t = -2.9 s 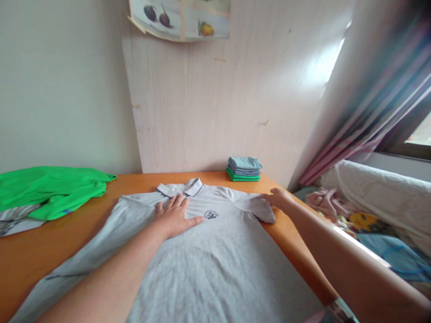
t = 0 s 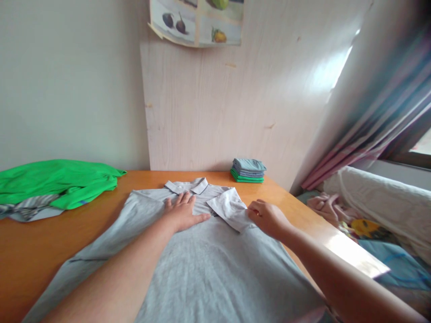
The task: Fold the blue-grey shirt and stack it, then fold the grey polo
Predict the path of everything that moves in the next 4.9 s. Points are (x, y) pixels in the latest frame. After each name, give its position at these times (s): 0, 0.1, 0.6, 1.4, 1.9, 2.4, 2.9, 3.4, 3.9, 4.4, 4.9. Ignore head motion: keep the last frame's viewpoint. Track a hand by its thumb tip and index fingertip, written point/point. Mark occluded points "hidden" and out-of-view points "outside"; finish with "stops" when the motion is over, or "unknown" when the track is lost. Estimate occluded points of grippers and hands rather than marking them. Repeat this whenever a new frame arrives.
grey polo shirt: (201, 249) (200, 248) (199, 244) (199, 247) (199, 248) (195, 248) (190, 248) (189, 231) (191, 228) (192, 239) (195, 253)
right hand: (248, 213)/(251, 219) (244, 215)/(248, 221) (228, 198)/(223, 192) (221, 199)/(224, 193) (223, 207)/(226, 200) (219, 219)/(222, 206) (224, 229)/(223, 214) (217, 210)/(218, 199) (215, 202)/(216, 192) (235, 206)/(234, 202) (240, 242)/(240, 224)

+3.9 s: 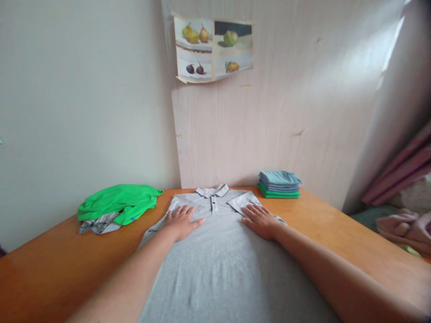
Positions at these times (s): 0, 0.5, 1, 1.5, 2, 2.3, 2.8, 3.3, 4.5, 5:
grey polo shirt: (220, 248) (221, 261) (224, 279) (225, 279) (225, 287) (223, 291) (225, 296) (220, 299) (224, 307) (223, 299)
left hand: (203, 220)/(194, 208) (178, 226)/(177, 220) (178, 286)/(167, 257) (171, 298)/(163, 262) outside/(161, 280) outside/(160, 281) outside/(159, 283) outside/(161, 286) outside (200, 284)/(199, 275)
right hand: (243, 220)/(243, 209) (266, 226)/(264, 220) (275, 272)/(274, 249) (285, 276)/(284, 251) (296, 307)/(290, 271) (302, 309)/(295, 276) (282, 314)/outside (249, 303)/(256, 312) (267, 291)/(266, 294) (266, 291)/(265, 293)

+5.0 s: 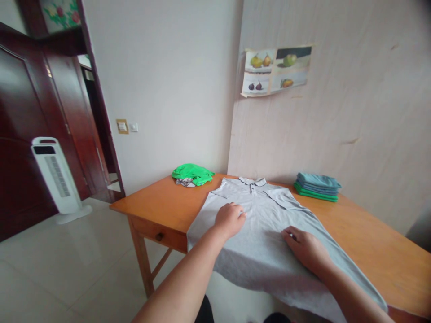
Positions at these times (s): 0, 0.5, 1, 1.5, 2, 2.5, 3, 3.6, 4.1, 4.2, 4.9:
left hand: (245, 214)/(244, 214) (259, 227)/(250, 216) (261, 231)/(250, 215) (260, 229)/(248, 213) stops
right hand: (285, 234)/(284, 238) (285, 231)/(285, 239) (263, 232)/(261, 226) (282, 264)/(272, 247) (301, 264)/(291, 250) (320, 254)/(313, 251) (314, 248)/(315, 246) (302, 226)/(306, 222) (300, 229)/(303, 224) (300, 231)/(301, 225) (303, 244)/(308, 235)

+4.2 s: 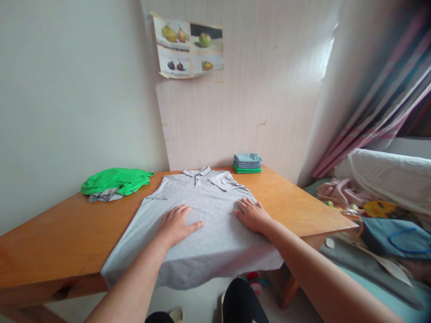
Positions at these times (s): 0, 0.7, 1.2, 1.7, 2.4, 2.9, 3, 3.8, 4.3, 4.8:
left hand: (201, 223)/(191, 209) (200, 222)/(191, 209) (179, 228)/(173, 216) (119, 242)/(123, 234) (115, 256)/(121, 245) (130, 258)/(138, 243) (131, 258)/(137, 243) (131, 258)/(135, 242) (141, 254)/(140, 246) (168, 240)/(168, 229)
right hand: (237, 209)/(239, 203) (238, 220)/(243, 209) (239, 221)/(244, 210) (242, 222)/(246, 211) (230, 232)/(231, 218) (244, 225)/(246, 214) (252, 223)/(254, 214) (256, 228)/(255, 218) (254, 222)/(252, 221) (234, 217)/(234, 222)

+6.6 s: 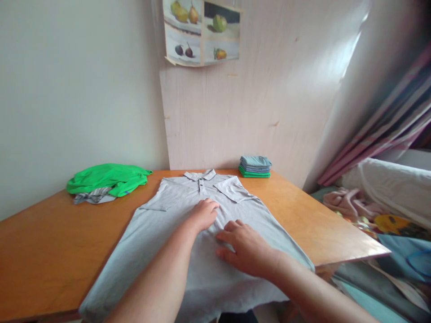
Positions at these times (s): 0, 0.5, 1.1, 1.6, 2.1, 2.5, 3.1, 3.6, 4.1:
grey polo shirt: (202, 233) (202, 236) (203, 236) (203, 235) (205, 234) (204, 235) (204, 233) (210, 241) (210, 238)
left hand: (215, 211)/(221, 209) (220, 213)/(220, 208) (221, 210)/(218, 204) (222, 212)/(215, 202) (223, 212)/(215, 202) (223, 212)/(215, 202) (217, 212)/(214, 208) (145, 248)/(147, 243) (100, 322)/(105, 311)
right hand: (218, 253)/(219, 248) (232, 235)/(233, 242) (243, 220)/(246, 208) (237, 203)/(240, 196) (230, 200)/(234, 193) (236, 217)/(240, 205) (241, 226)/(246, 211) (295, 231)/(285, 229) (307, 283)/(295, 271)

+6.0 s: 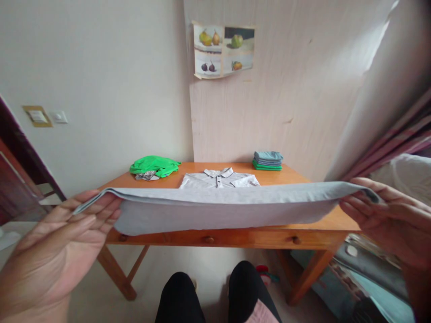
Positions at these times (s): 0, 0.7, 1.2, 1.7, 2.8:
grey polo shirt: (222, 203) (224, 183) (220, 194) (221, 198) (223, 203)
left hand: (105, 205)/(99, 188) (168, 154)/(163, 147) (183, 164)/(180, 161) (184, 161)/(180, 159) (199, 170)/(200, 169)
right hand: (367, 206)/(355, 182) (287, 153)/(285, 144) (262, 163)/(261, 160) (258, 162)/(256, 159) (243, 169)/(242, 167)

